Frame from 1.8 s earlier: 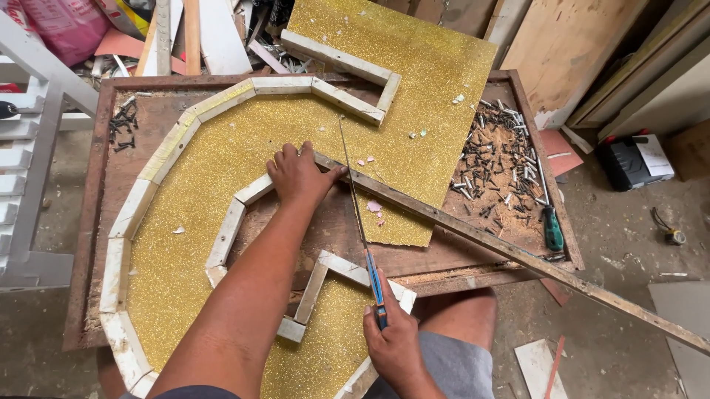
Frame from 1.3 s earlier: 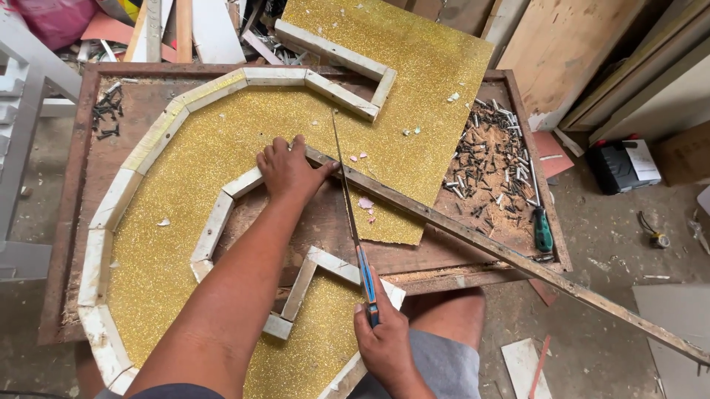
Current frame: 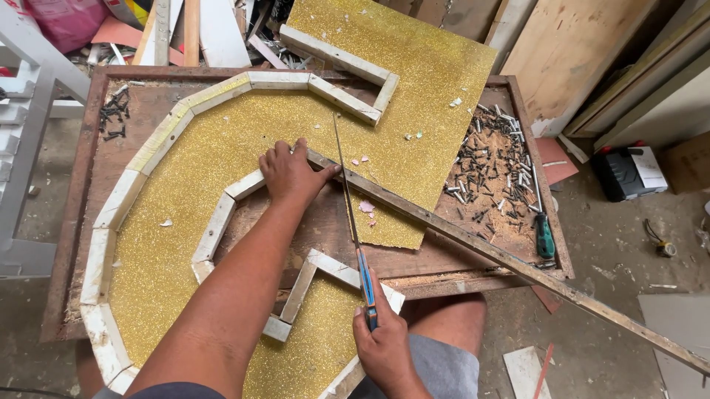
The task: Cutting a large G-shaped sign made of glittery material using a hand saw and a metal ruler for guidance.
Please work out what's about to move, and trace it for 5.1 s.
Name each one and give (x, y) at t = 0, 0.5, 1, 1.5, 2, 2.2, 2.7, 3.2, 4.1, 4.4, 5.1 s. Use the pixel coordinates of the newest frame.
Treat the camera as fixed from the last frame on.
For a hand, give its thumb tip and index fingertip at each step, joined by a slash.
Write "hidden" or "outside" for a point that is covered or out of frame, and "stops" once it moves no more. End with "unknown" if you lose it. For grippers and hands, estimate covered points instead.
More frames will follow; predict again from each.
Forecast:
hand saw with blue handle: (355, 233) (354, 233) (355, 232) (356, 235) (359, 244) (357, 242) (359, 245) (360, 248) (350, 219) stops
right hand: (358, 313)/(373, 269) (358, 312)/(374, 270) (359, 311)/(373, 270) (360, 315)/(373, 273) (363, 327)/(376, 287) (361, 327)/(374, 285) (361, 330)/(376, 287) (365, 331)/(379, 288) (346, 300)/(366, 252) (351, 294)/(370, 252) (350, 299)/(373, 258)

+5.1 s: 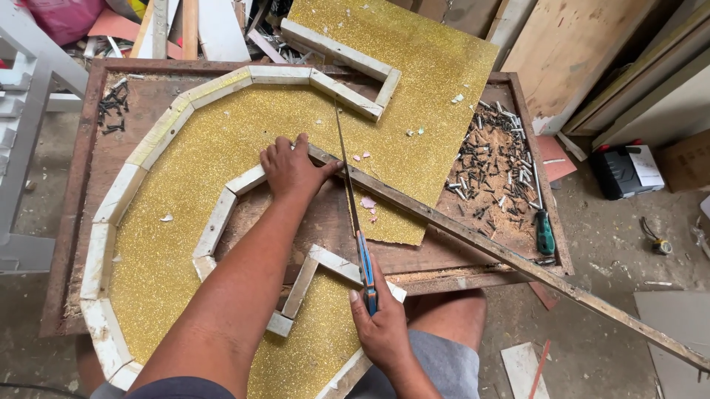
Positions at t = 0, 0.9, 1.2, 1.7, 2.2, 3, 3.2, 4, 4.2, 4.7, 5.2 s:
hand saw with blue handle: (355, 217) (359, 228) (355, 212) (360, 229) (360, 229) (359, 229) (355, 212) (356, 217) (359, 231) (361, 244) (366, 267)
right hand: (351, 295)/(374, 254) (365, 309)/(377, 269) (359, 290)/(375, 252) (368, 310)/(380, 269) (368, 310)/(380, 270) (367, 313)/(378, 271) (359, 290)/(371, 251) (361, 295)/(372, 253) (365, 315)/(377, 271) (367, 336)/(381, 288) (376, 355)/(385, 309)

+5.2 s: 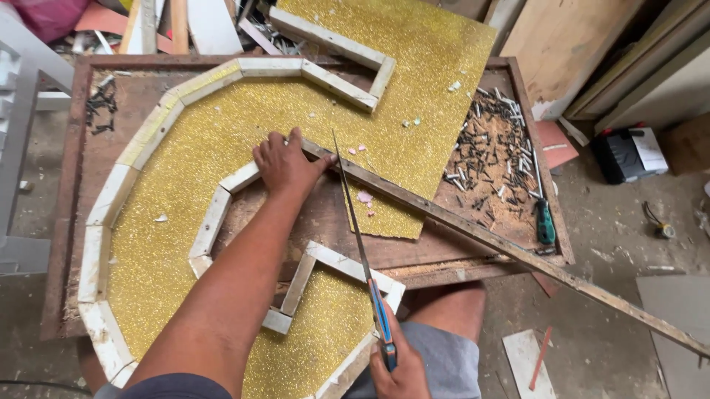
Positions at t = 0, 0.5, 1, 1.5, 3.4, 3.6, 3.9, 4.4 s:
hand saw with blue handle: (364, 260) (365, 266) (506, 165) (483, 170) (498, 253) (488, 253) (504, 274) (386, 274)
long wooden strip: (504, 246) (498, 242) (505, 245) (454, 239) hidden hidden (119, 198) (100, 238)
left hand: (335, 156)/(296, 129) (336, 155)/(298, 129) (336, 160)/(318, 133) (396, 165)/(380, 200) unknown
right hand: (375, 347)/(384, 302) (383, 358)/(391, 315) (485, 242)/(502, 201) (487, 265)/(501, 227) (487, 324)/(486, 311) (479, 323)/(476, 310) (492, 340)/(490, 327) (412, 380)/(413, 352)

